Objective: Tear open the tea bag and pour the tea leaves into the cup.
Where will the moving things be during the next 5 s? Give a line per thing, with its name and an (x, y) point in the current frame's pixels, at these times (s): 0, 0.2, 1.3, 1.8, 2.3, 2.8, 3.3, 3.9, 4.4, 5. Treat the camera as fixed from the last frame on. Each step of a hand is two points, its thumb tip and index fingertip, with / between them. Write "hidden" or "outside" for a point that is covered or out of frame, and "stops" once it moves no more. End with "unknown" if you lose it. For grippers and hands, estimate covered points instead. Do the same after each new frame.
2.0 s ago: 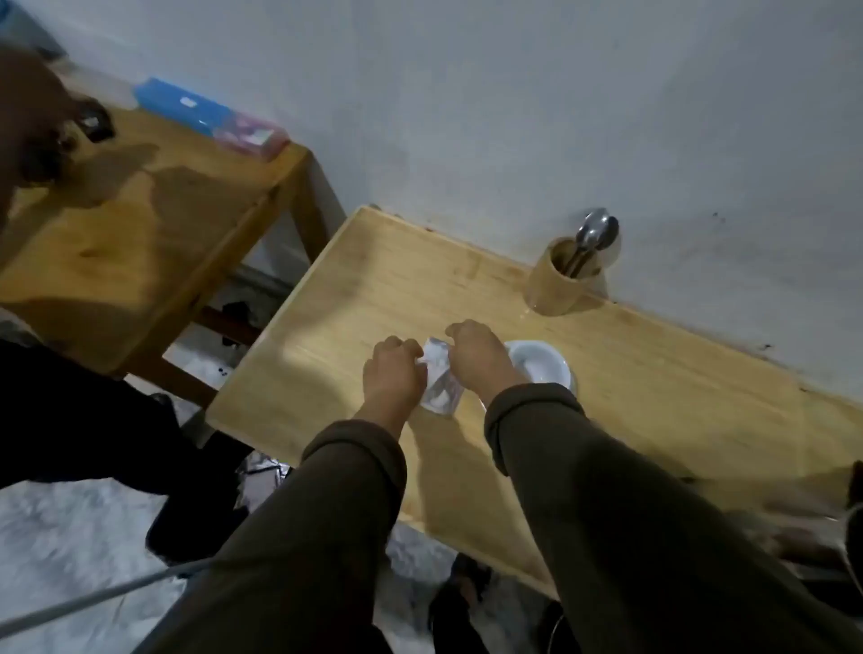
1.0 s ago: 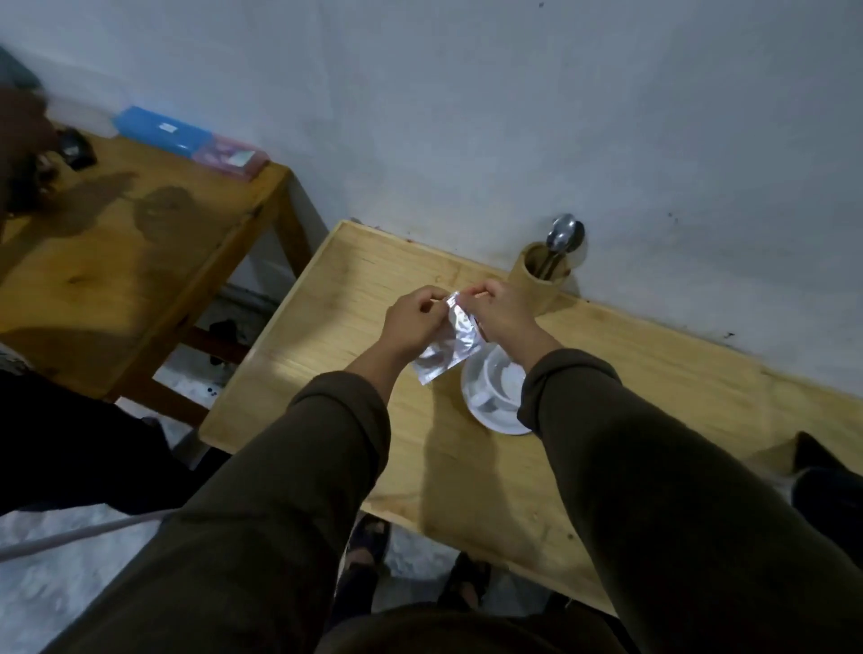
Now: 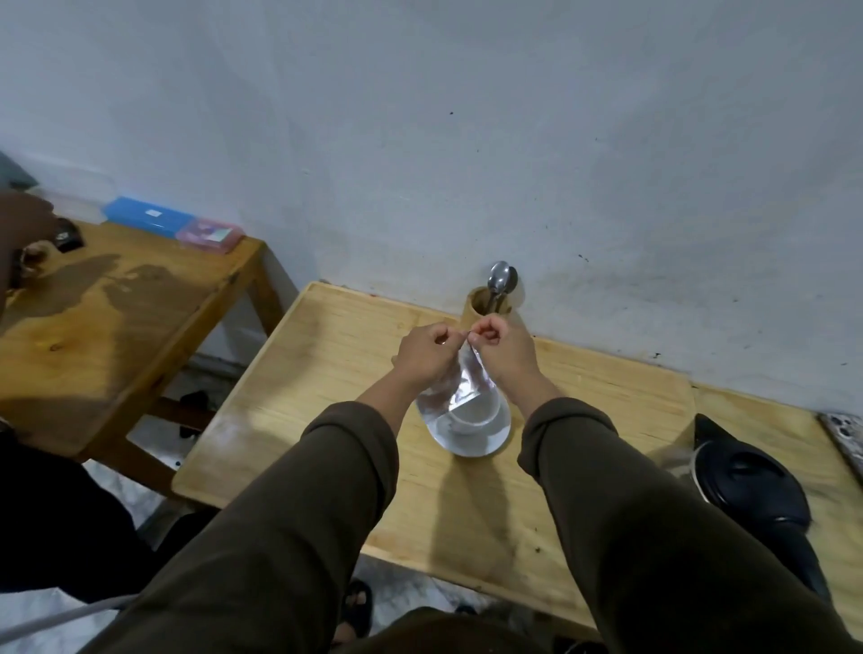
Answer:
silver foil tea sachet: (456, 378) (456, 381) (461, 392) (455, 389) (447, 392) (457, 407) (472, 389) (477, 371) (480, 378) (480, 382)
left hand: (466, 330)/(464, 348) (459, 331)/(469, 342) (470, 351)/(471, 350) (462, 350)/(460, 353) (457, 351)/(456, 358) (469, 383)/(456, 394) (459, 360)/(457, 378) (449, 329)/(460, 357) (465, 336)/(467, 360) (481, 352)/(476, 370)
right hand: (474, 337)/(468, 339) (480, 333)/(471, 335) (469, 329)/(467, 330) (477, 350)/(471, 352) (477, 366)/(474, 366) (473, 425)/(467, 385) (491, 396)/(486, 390) (488, 383)/(490, 390) (487, 386)/(501, 394) (493, 391)/(502, 401)

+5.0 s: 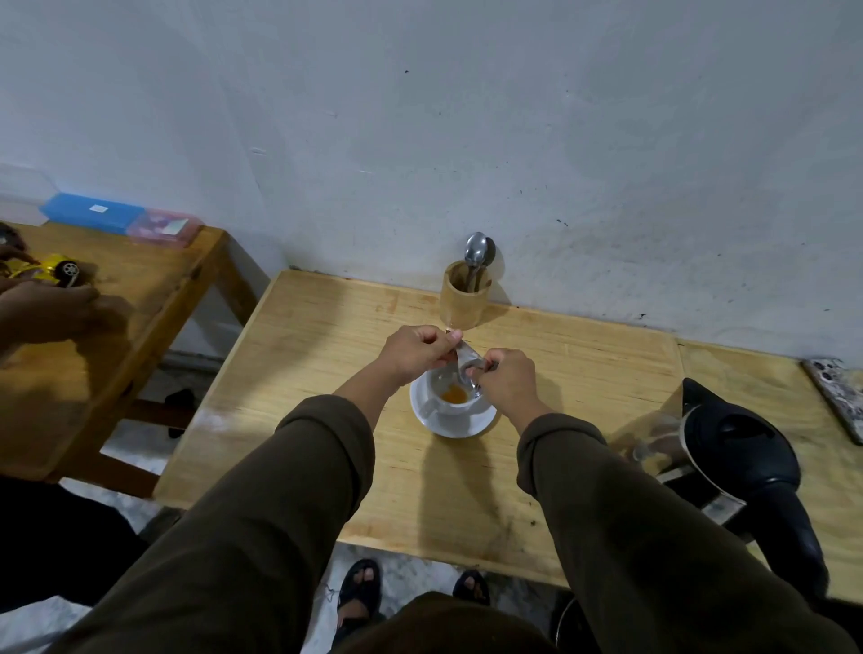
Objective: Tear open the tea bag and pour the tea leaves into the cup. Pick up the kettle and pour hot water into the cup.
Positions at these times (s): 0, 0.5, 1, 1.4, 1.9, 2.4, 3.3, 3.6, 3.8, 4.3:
silver foil tea sachet: (462, 363) (470, 363) (462, 353) (458, 360) (435, 354) (393, 371) (380, 386) (375, 392) stops
left hand: (461, 332)/(458, 350) (469, 344)/(459, 360) (442, 337)/(441, 353) (438, 321)/(442, 352) (404, 364)/(405, 359) (357, 385)/(365, 380) (360, 392)/(362, 379) (398, 393)/(390, 372) (426, 416)/(402, 390) (460, 455)/(452, 453)
right hand: (477, 370)/(486, 381) (476, 370)/(476, 374) (479, 365)/(472, 367) (467, 367)/(484, 369) (465, 348)/(473, 287) (408, 375)/(405, 367) (373, 395)/(377, 381) (427, 367)/(425, 349) (495, 377)/(486, 357) (688, 458)/(677, 437)

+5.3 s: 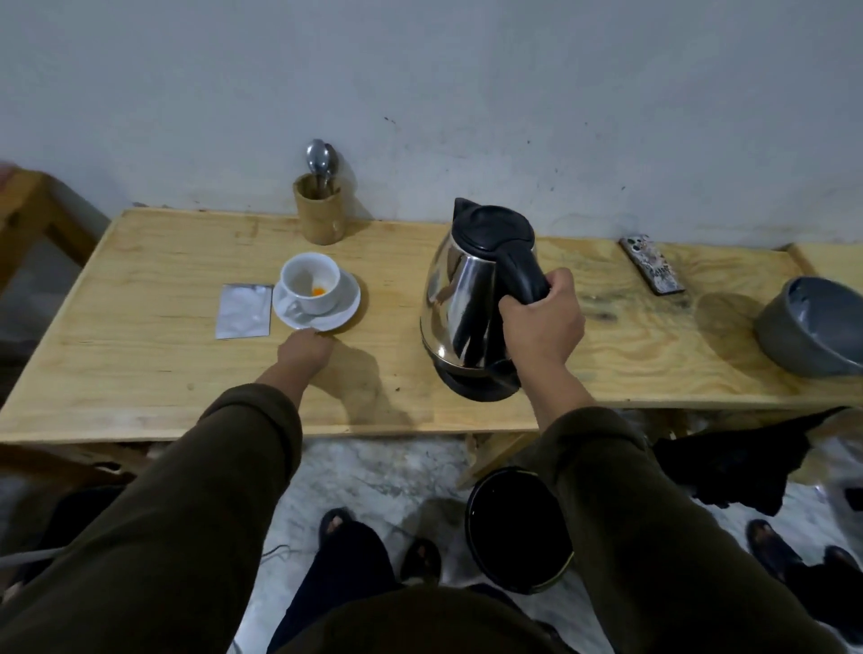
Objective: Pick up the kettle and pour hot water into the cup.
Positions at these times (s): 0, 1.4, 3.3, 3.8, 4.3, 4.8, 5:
steel electric kettle with black handle: (479, 294) (417, 267) (411, 280) (409, 281) (412, 282) (478, 279) (497, 300)
left hand: (322, 337)/(324, 341) (285, 302)/(284, 323) (276, 310)/(269, 312) unknown
right hand: (511, 299)/(533, 289) (402, 202)/(396, 186) (397, 222)/(389, 201) (393, 221)/(385, 205) (421, 225)/(424, 209) (507, 270)/(523, 261) (519, 299)/(541, 295)

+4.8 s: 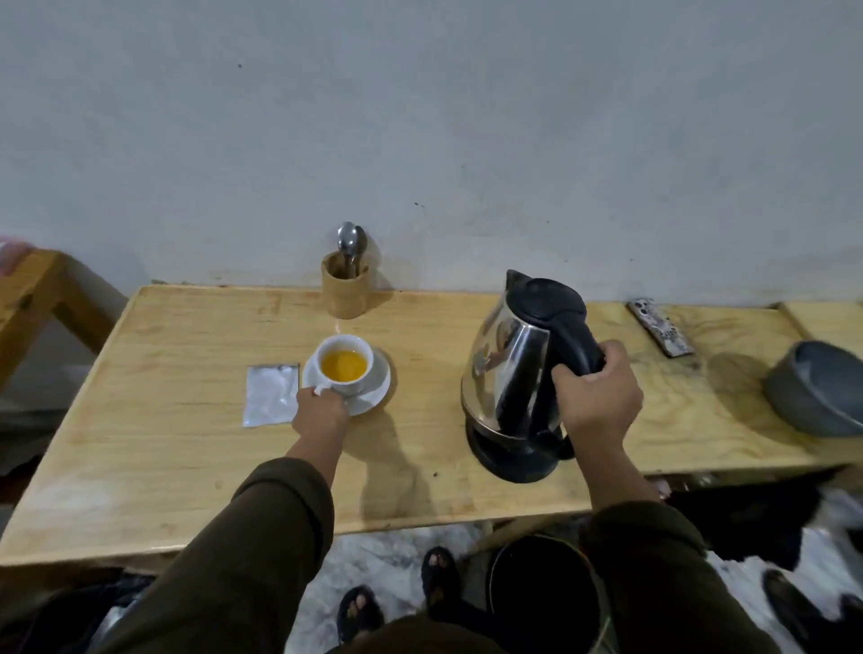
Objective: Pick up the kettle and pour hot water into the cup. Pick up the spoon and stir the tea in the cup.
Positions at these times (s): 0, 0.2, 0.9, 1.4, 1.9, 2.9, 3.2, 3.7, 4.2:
steel electric kettle with black handle: (523, 367) (542, 387) (542, 406) (539, 378) stops
metal spoon: (348, 256) (348, 256) (348, 256) (348, 256) (348, 256) (356, 255) (348, 204) (358, 364) (354, 361)
left hand: (321, 395)/(315, 394) (329, 389)/(318, 390) (341, 389)/(310, 384) (326, 390)/(323, 398) (326, 383)/(326, 404) (330, 390)/(323, 397) (327, 388)/(326, 400) stops
right hand: (564, 368)/(582, 361) (578, 396)/(599, 392) (556, 431)/(584, 428) (472, 371)/(496, 342) (364, 305)/(363, 307) (352, 261)/(368, 249) (349, 213)/(350, 215) (358, 358)/(353, 357) (346, 369)/(346, 366)

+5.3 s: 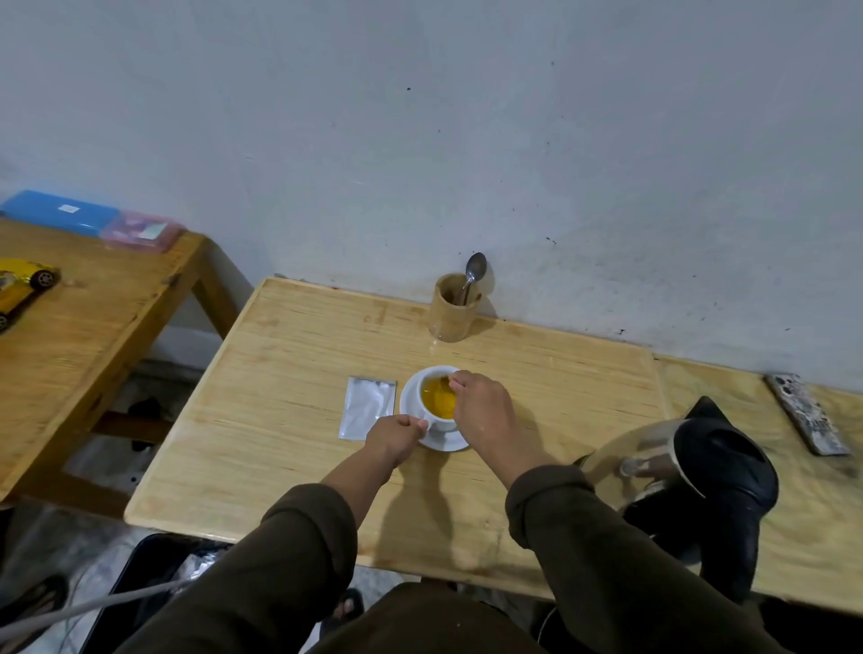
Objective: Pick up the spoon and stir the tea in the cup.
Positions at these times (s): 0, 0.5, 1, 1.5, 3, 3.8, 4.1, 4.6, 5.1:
metal spoon: (453, 387) (460, 386) (463, 385) (460, 382) (458, 381) (458, 379) (446, 397) (457, 438) (482, 463)
right hand: (460, 380)/(452, 375) (464, 376)/(459, 372) (465, 374)/(462, 382) (461, 371)/(460, 378) (461, 369)/(457, 380) (463, 369)/(455, 370) (439, 392)/(434, 391) (447, 433)/(444, 442) (480, 478)/(479, 470)

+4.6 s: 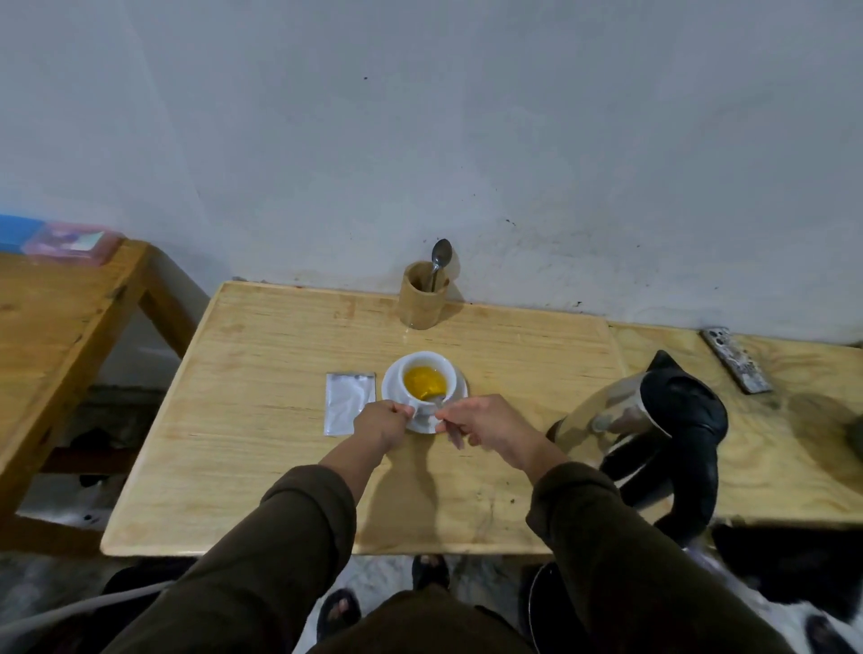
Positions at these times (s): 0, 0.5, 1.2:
metal spoon: (446, 418) (471, 439) (493, 420)
right hand: (437, 414)/(435, 424) (471, 454)/(469, 446) (491, 428)/(488, 432)

